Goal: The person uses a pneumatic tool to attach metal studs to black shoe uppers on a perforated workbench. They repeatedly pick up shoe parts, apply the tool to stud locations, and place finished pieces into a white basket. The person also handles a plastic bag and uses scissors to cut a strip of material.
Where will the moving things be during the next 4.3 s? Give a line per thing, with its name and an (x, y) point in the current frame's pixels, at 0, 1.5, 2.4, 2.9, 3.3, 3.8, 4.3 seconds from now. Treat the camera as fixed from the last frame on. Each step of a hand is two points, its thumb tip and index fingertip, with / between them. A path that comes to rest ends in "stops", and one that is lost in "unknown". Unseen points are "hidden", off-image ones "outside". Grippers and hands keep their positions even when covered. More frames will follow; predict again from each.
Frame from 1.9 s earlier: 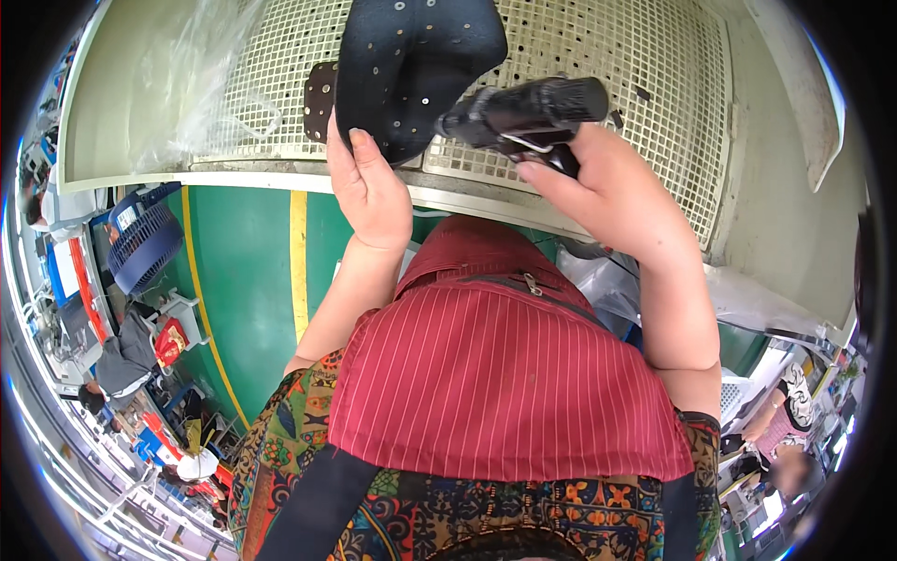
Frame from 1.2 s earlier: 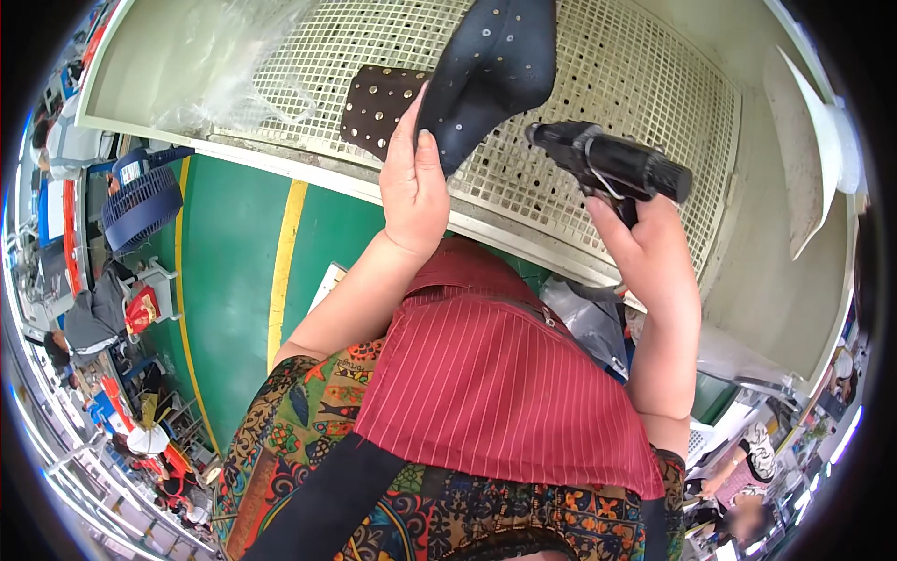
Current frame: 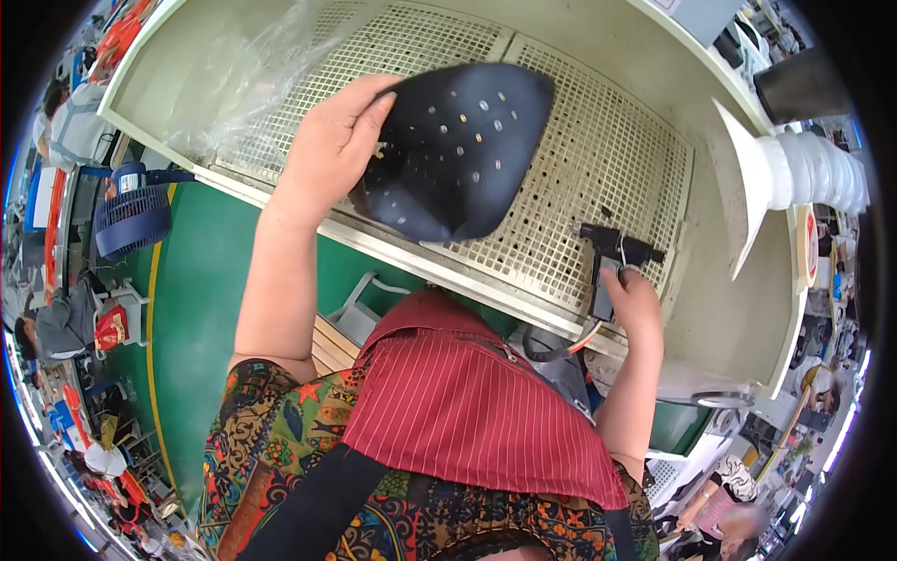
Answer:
black pneumatic gun: (617, 248) (616, 246) (618, 238) (553, 137) (542, 151) (561, 198) (561, 196)
dark studded boot upper: (451, 151) (454, 163) (440, 164) (439, 160) (445, 159) (448, 165) (441, 169)
left hand: (392, 101)/(405, 84) (403, 88)/(421, 88) (447, 80)/(464, 78) (452, 76)/(470, 81) (459, 73)/(474, 76) (449, 92)/(470, 90) (429, 110)/(442, 124)
right hand: (610, 274)/(617, 267) (511, 174)/(501, 174) (606, 264)/(601, 260) (534, 179)/(555, 153) (533, 193)/(554, 168) (553, 232)/(575, 204) (551, 230)/(569, 197)

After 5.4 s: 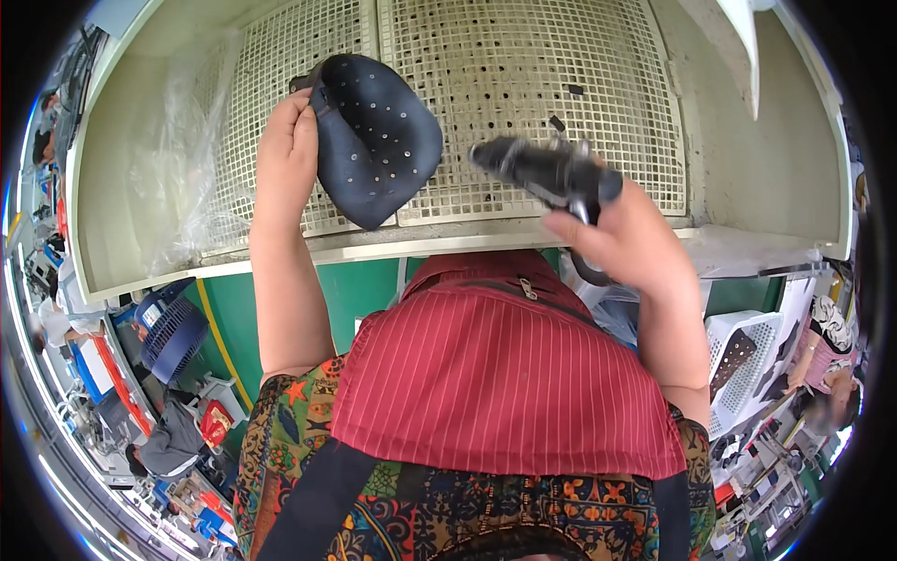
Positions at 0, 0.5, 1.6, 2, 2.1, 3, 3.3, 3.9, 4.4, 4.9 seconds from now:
black pneumatic gun: (547, 171) (597, 137) (594, 124) (594, 124) (594, 124) (594, 124) (594, 124) (594, 124) hidden hidden
dark studded boot upper: (373, 140) (390, 149) (765, 358) (756, 335) stops
dark studded boot upper: (733, 359) (733, 359) (733, 359) (733, 359) (733, 359) (737, 481) (729, 468) (679, 395) (546, 271) (346, 113)
left hand: (304, 109)/(316, 94) (278, 148)/(300, 101) (698, 331)/(736, 308) (620, 288)/(646, 253) (612, 289)/(634, 257) (643, 346)/(661, 332) (670, 450)/(720, 427) (632, 391)/(638, 321) (387, 280)/(404, 244) (258, 135)/(261, 106)
right hand: (556, 216)/(563, 171) (607, 187)/(613, 161) (781, 372)/(782, 365) (760, 380)/(758, 366) (738, 393)/(739, 387) (742, 504)/(747, 505) unknown

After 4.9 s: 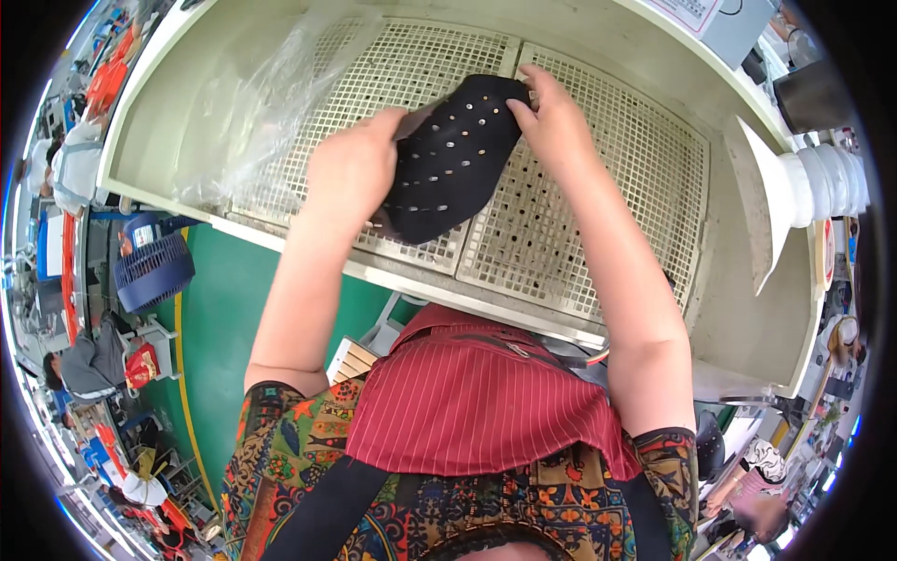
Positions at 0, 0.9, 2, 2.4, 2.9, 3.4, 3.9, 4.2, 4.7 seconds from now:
black pneumatic gun: hidden (637, 265) (608, 127) (616, 146) (612, 197) (570, 236) (526, 232) (535, 248) (574, 237)
dark studded boot upper: (448, 158) (455, 150) (456, 150) (457, 150) (467, 165) (449, 190) (447, 195) (453, 199) (459, 184)
left hand: (388, 139)/(402, 115) (438, 97)/(439, 103) (432, 108)/(439, 110) (432, 109)/(437, 109) (440, 150)/(446, 133) (399, 228)/(398, 190) (388, 250)/(382, 213) (396, 249)/(391, 211) (418, 214)/(419, 181)
right hand: (514, 106)/(524, 72) (631, 287)/(625, 291) (582, 166)/(600, 142) (597, 186)/(615, 160) (598, 242)/(607, 227) (565, 287)/(560, 249) (526, 280)/(524, 233) (542, 287)/(542, 241) (569, 278)/(573, 240)

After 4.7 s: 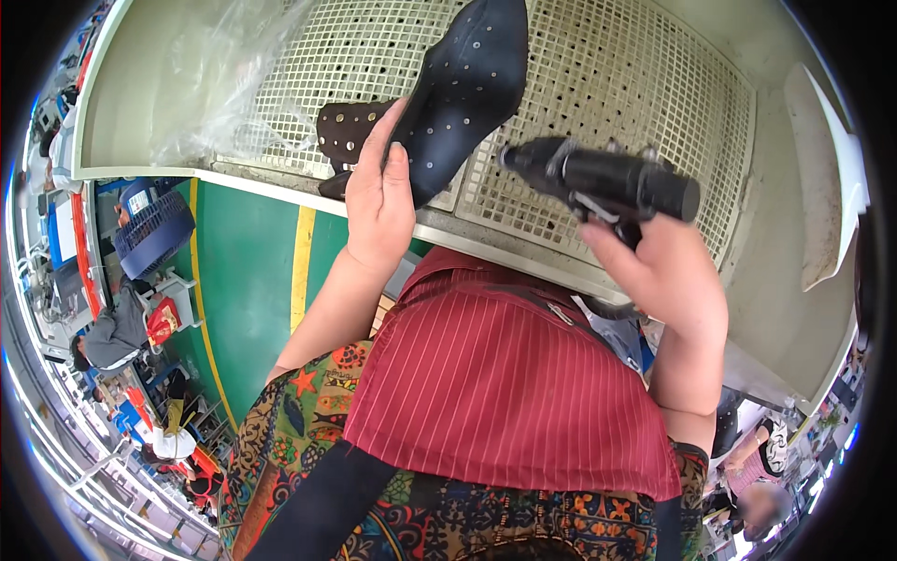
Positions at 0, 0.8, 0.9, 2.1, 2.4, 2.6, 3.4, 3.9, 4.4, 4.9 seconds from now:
black pneumatic gun: (600, 180) (674, 152) (672, 149) (703, 178) (714, 188) (714, 188) (714, 188) (714, 188) (687, 183) (539, 68)
dark studded boot upper: (451, 105) (469, 89) (471, 87) (501, 46) (449, 62) (380, 130) (367, 91) (415, 104) (423, 104) (433, 89)
left hand: (397, 145)/(400, 104) (425, 96)/(426, 75) (422, 95)/(421, 76) (390, 141)/(419, 130) (321, 98)/(346, 65) (279, 78)/(327, 46) (242, 3)/outside (380, 18)/(406, 25) (390, 1)/(414, 6) outside
right hand: (590, 231)/(599, 181) (650, 201)/(656, 169) (651, 199)/(657, 170) outside outside/(571, 1) (510, 46)/(541, 23) outside (697, 214)/(704, 218) (664, 214)/(656, 199) (559, 147)/(582, 101)

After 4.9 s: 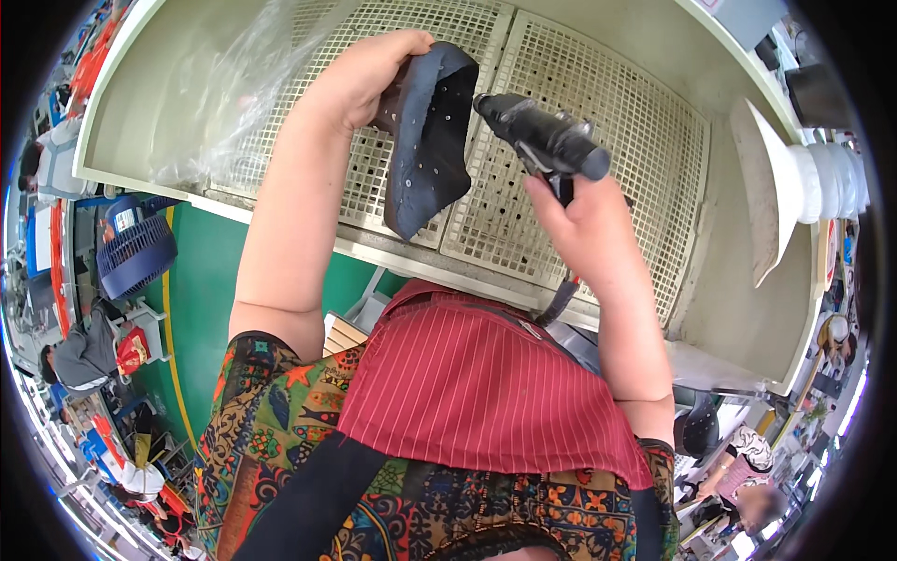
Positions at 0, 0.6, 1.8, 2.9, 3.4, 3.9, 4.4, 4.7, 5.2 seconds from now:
black pneumatic gun: (540, 136) (529, 171) (526, 244) (628, 241) stops
dark studded boot upper: (697, 426) (697, 426) (697, 426) (697, 426) (697, 426) (697, 426) (697, 426) (700, 423) (717, 403)
dark studded boot upper: (428, 137) (435, 147) (403, 175) (405, 217) (589, 398) (676, 489) (653, 470) (661, 466) (687, 453)
white plastic basket: (656, 448) (656, 448) (656, 448) (656, 448) (656, 448) (656, 448) (656, 448) (664, 441) (691, 424)
left hand: (421, 48)/(433, 57) (425, 56)/(442, 66) (357, 159)/(379, 155) (394, 141)/(426, 136) (705, 490)/(695, 454) (697, 420)/(696, 393) (557, 242)/(558, 221) (544, 232)/(545, 214) (572, 234)/(576, 210)
right hand: (534, 189)/(553, 150) (545, 219)/(566, 175) (527, 282)/(537, 240) (622, 279)/(633, 263) (661, 466)/(674, 462) (665, 526)/(667, 521) (601, 502)/(593, 502) (607, 483)/(605, 472) (615, 496)/(613, 489)

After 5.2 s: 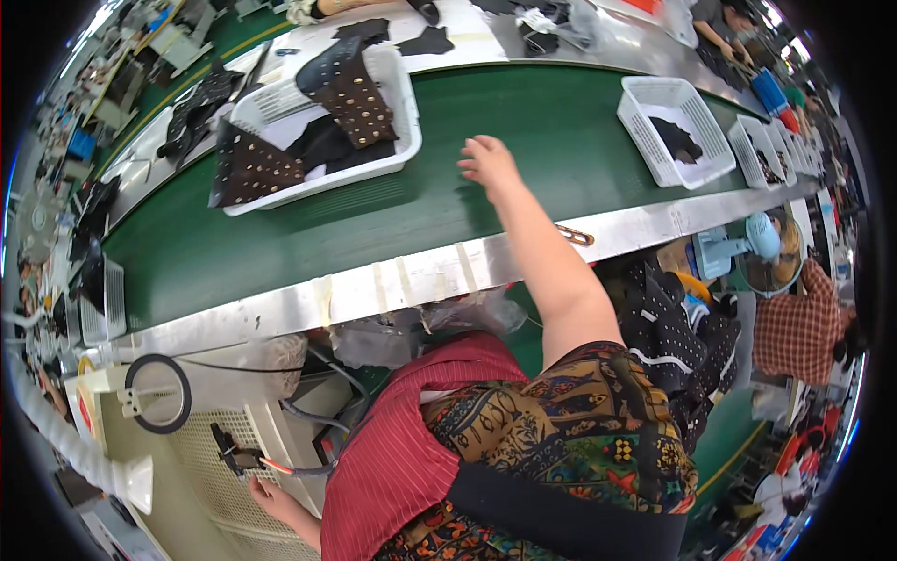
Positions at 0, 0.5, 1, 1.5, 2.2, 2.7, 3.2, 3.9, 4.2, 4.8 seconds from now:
orange-handled thread scissors: (573, 236) (573, 236) (573, 236) (573, 236) (573, 236) (573, 236) (573, 236) (560, 227) (557, 220) (522, 312)
left hand: (261, 481)/(253, 477) (251, 467)/(246, 469) (256, 470)/(246, 468) (256, 470)/(247, 464) (247, 441)/(232, 434) (229, 466)/(226, 459) (234, 465)/(244, 465) (264, 407)/(260, 397) (266, 339)/(245, 342) (323, 343)/(326, 343)
right hand: (473, 141)/(475, 140) (645, 223)/(639, 219) (593, 220)/(594, 221) (596, 216)/(597, 218) (595, 207)/(596, 208) (598, 202)/(598, 206) (596, 190)/(603, 189) (565, 211)/(567, 196) (561, 208)/(561, 193) (525, 288)/(517, 278)

